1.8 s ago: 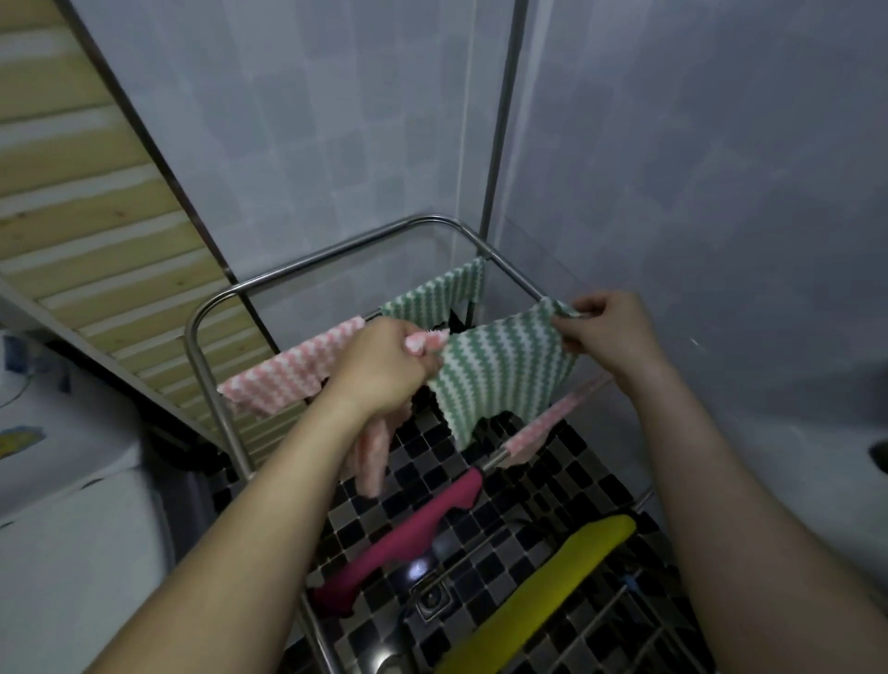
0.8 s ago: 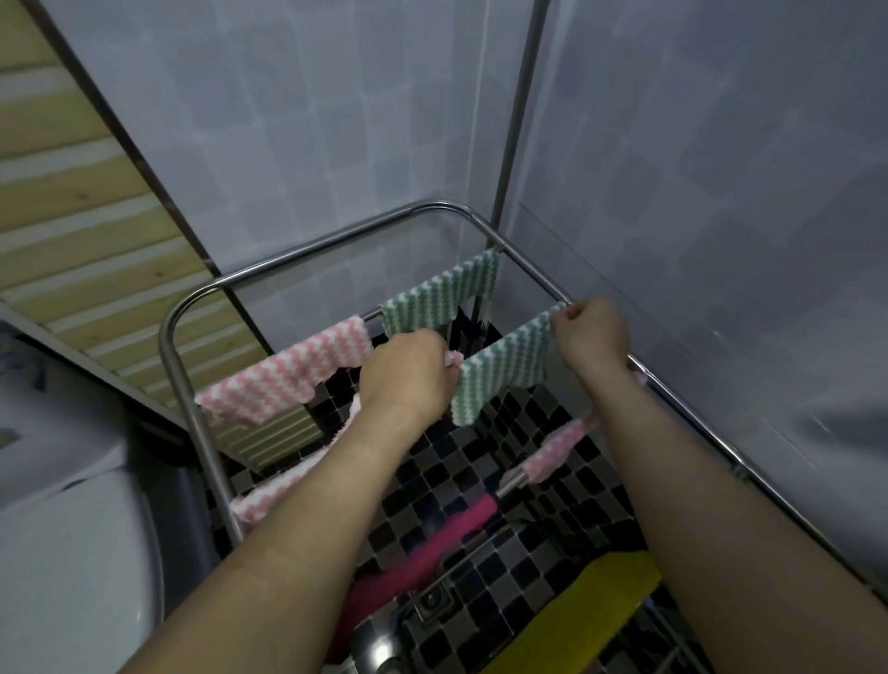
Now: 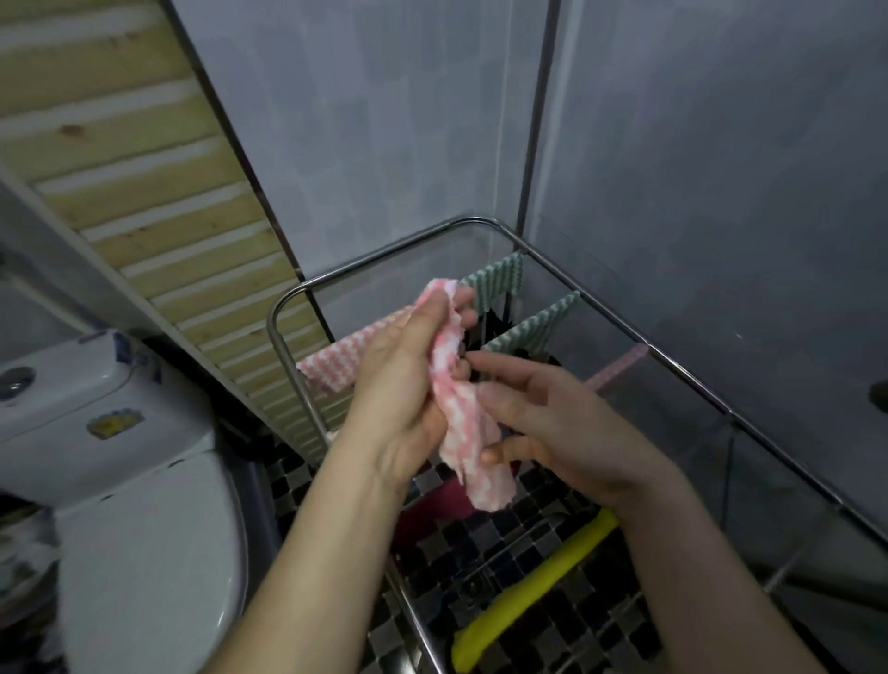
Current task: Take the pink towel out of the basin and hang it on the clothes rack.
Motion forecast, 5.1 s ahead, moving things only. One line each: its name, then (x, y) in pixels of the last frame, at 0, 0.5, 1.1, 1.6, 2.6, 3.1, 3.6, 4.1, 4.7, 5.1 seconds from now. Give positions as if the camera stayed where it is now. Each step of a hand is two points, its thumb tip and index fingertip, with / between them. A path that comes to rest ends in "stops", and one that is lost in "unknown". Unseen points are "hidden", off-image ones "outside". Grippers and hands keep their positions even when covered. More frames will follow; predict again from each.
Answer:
pink zigzag towel: (461, 403) (520, 438) (512, 495) (498, 537) outside (710, 498) (697, 513) (624, 436) (647, 463) (644, 464)
left hand: (445, 291)/(477, 298) (513, 438)/(518, 406) (562, 501)/(555, 454) (434, 541)/(548, 552) outside (757, 638)/(721, 656) (683, 538)/(711, 515) (613, 458)/(617, 435) (645, 506)/(641, 502) (617, 487)/(626, 495)
right hand: (474, 393)/(449, 364) (551, 431)/(521, 434) (542, 505)/(514, 444) (624, 518)/(600, 494) outside outside (818, 447)/(823, 468) (720, 390)/(714, 370) (726, 432)/(713, 454) (747, 417)/(742, 424)

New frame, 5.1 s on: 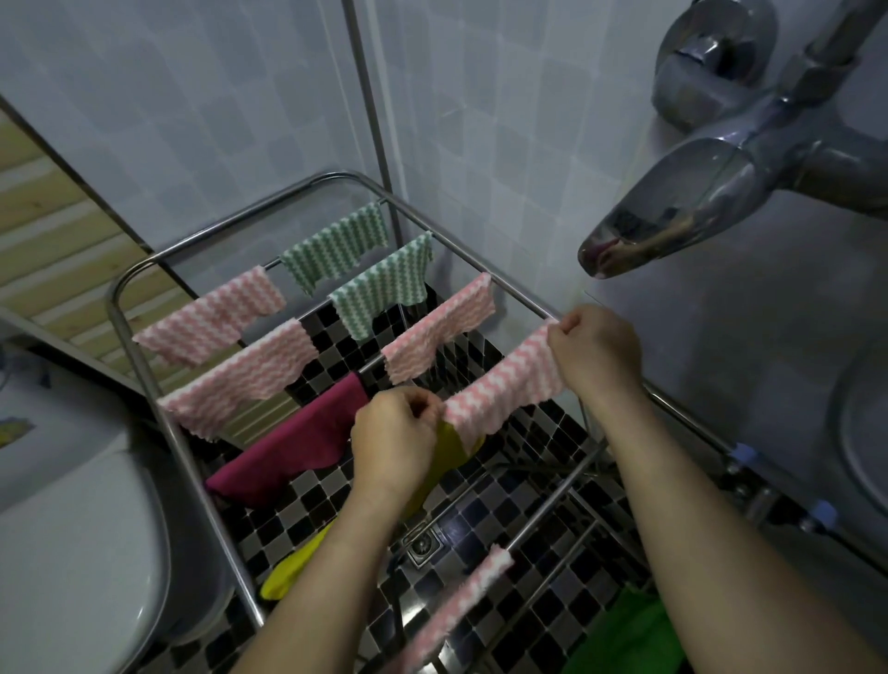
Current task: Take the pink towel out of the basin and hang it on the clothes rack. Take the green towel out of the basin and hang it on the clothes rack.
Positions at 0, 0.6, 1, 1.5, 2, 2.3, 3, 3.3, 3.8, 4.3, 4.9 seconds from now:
yellow towel: (423, 479) (423, 479) (378, 510) (361, 530) (375, 561) stops
left hand: (436, 400)/(443, 407) (444, 432)/(445, 414) (316, 555)/(321, 524) (277, 576)/(290, 538) outside unknown
right hand: (562, 321)/(563, 329) (536, 343)/(532, 326) (424, 425)/(420, 411) (437, 442)/(413, 415) outside unknown

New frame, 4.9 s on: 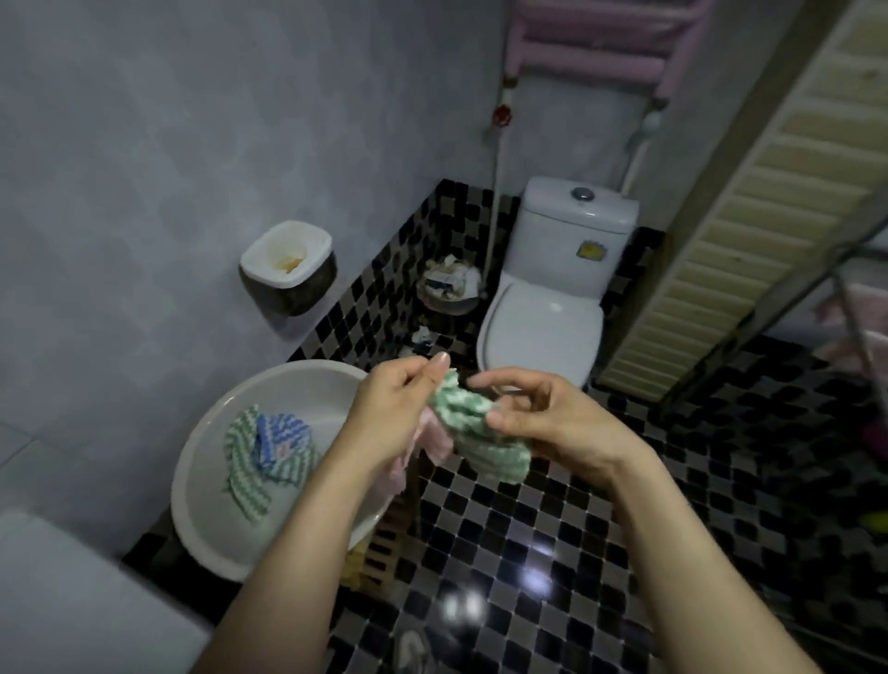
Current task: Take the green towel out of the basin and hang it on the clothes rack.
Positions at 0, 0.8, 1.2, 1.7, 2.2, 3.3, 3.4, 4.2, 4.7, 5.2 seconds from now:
green zigzag towel: (479, 428) outside outside outside outside outside outside outside stops
pink zigzag towel: (420, 445) (693, 606) outside outside outside outside outside outside outside outside
left hand: (446, 349)/(446, 394) (834, 537)/(847, 551) outside outside outside outside outside outside outside outside
right hand: (482, 418)/(465, 392) outside outside outside outside outside outside outside outside outside

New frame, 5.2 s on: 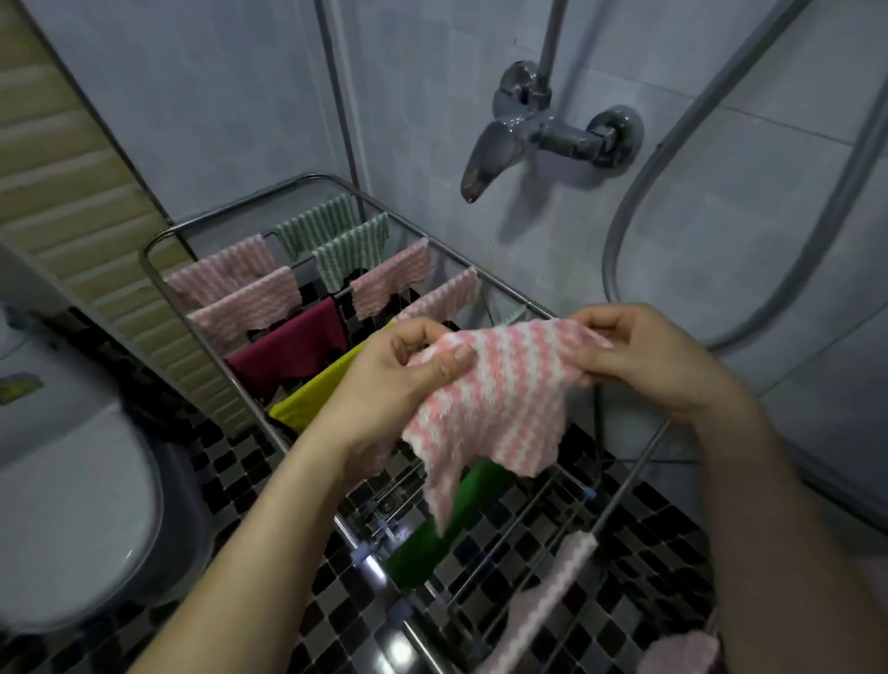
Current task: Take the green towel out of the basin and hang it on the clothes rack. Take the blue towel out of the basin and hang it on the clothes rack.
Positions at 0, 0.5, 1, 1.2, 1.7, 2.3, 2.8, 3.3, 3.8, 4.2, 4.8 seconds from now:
pink zigzag towel: (493, 400) (591, 432) (549, 395) (540, 410) (545, 405) (540, 411) (563, 388) stops
solid dark green towel: (451, 521) (451, 521) (451, 521) (451, 521) (451, 521) (456, 513) (460, 506) (448, 524) (475, 483) stops
left hand: (470, 351)/(464, 361) (565, 439)/(563, 435) (518, 385)/(519, 384) (507, 414)/(479, 383) (522, 415)/(519, 404) (527, 425)/(524, 408) (465, 484)/(466, 465) (416, 548)/(412, 531) (282, 606)/(298, 586) outside unknown
right hand: (554, 355)/(550, 342) (624, 352)/(616, 358) (587, 318)/(595, 339) (585, 342)/(590, 340) (594, 351)/(602, 360) (550, 376)/(559, 371) (497, 418)/(487, 397) (429, 535)/(421, 523) (329, 561)/(331, 568) outside outside

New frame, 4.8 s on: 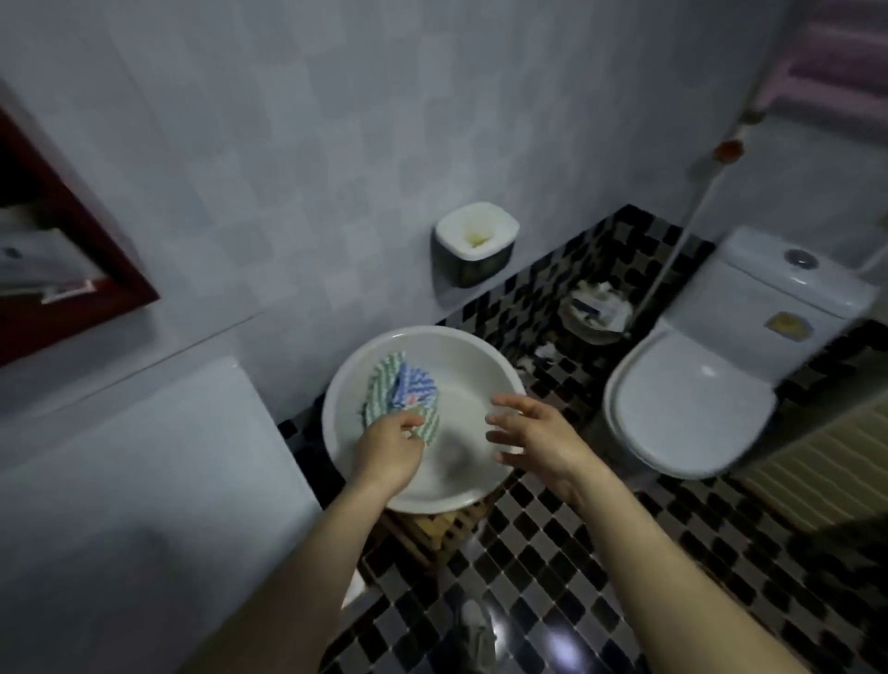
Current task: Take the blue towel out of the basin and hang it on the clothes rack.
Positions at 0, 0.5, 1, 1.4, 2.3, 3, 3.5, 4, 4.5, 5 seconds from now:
blue zigzag towel: (413, 388) (413, 388) (413, 377) (406, 390) (486, 440) (672, 641) outside hidden hidden hidden
green zigzag towel: (425, 421) (425, 421) (420, 403) (443, 388) (539, 487) outside hidden hidden hidden hidden
left hand: (414, 437)/(425, 419) (398, 419)/(405, 397) (406, 380)/(403, 373) (387, 351)/(400, 335) (467, 380)/(475, 406) (749, 553)/(790, 580) outside unknown
right hand: (492, 415)/(486, 399) (435, 427)/(422, 424) (431, 417)/(429, 407) (441, 366)/(431, 361) (507, 416)/(500, 432) outside unknown

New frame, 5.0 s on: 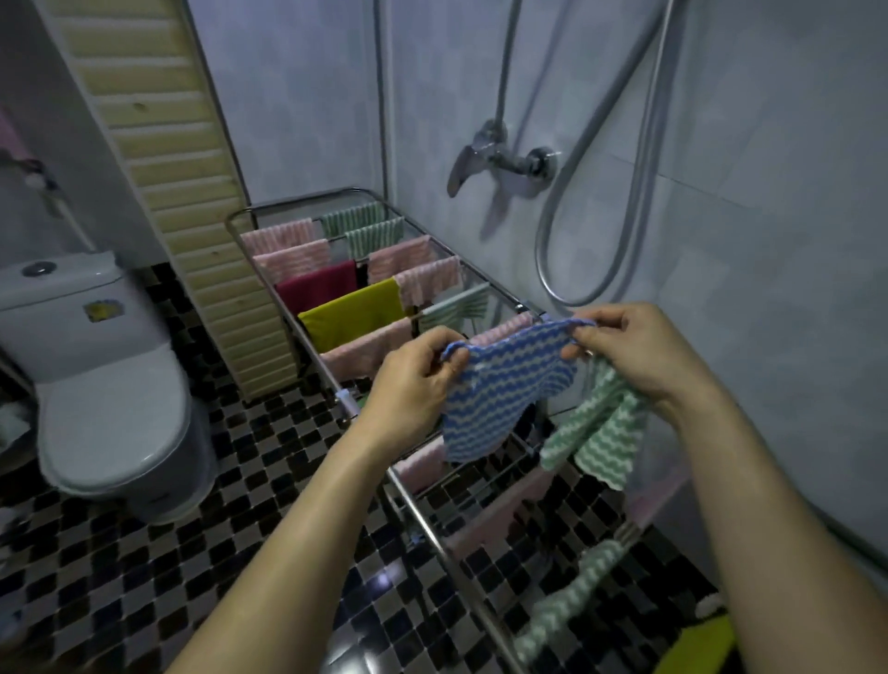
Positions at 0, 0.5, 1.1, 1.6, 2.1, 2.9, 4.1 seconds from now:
blue zigzag towel: (502, 385) (572, 373) (530, 359) (539, 361) (538, 365) (546, 366) (586, 347)
green zigzag towel: (601, 428) (626, 411) (596, 403) (600, 408) (599, 409) (601, 411) (628, 399)
left hand: (468, 345)/(472, 354) (537, 365)/(539, 374) (493, 357)/(489, 353) (521, 381)/(519, 383) (512, 384)/(514, 387) (509, 371)/(515, 373) (633, 390)/(627, 366)
right hand: (572, 331)/(559, 329) (615, 349)/(601, 352) (569, 338)/(569, 339) (565, 349)/(576, 367) (566, 345)/(583, 363) (579, 348)/(582, 364) (598, 337)/(605, 351)

